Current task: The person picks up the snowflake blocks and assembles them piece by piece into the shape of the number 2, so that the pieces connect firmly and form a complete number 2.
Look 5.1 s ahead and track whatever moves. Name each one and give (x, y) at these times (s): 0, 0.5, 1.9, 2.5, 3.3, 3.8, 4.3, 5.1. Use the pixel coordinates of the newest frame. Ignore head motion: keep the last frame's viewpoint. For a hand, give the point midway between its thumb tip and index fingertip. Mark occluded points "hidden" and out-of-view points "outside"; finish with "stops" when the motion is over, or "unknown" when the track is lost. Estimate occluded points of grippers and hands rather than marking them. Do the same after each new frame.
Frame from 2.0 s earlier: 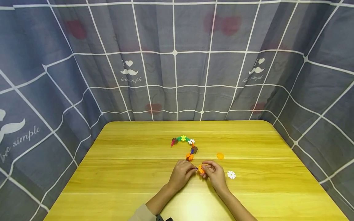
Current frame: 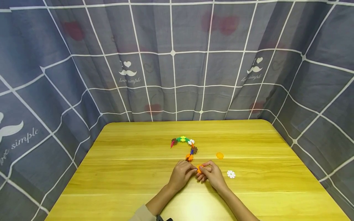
orange snowflake block: (220, 155) (220, 155) (201, 166) (201, 168) (199, 169) stops
white snowflake block: (231, 174) (231, 174) hidden hidden hidden (221, 177) (212, 173) (203, 171)
right hand: (200, 168) (199, 168) (201, 170) (200, 171) (198, 173) (219, 176) (212, 174) (203, 172)

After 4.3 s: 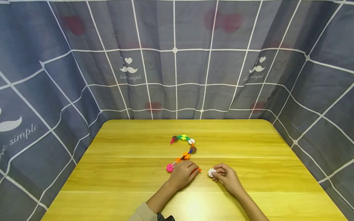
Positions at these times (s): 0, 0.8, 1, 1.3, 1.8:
white snowflake block: (212, 173) (203, 170) stops
right hand: (212, 173) (203, 171) stops

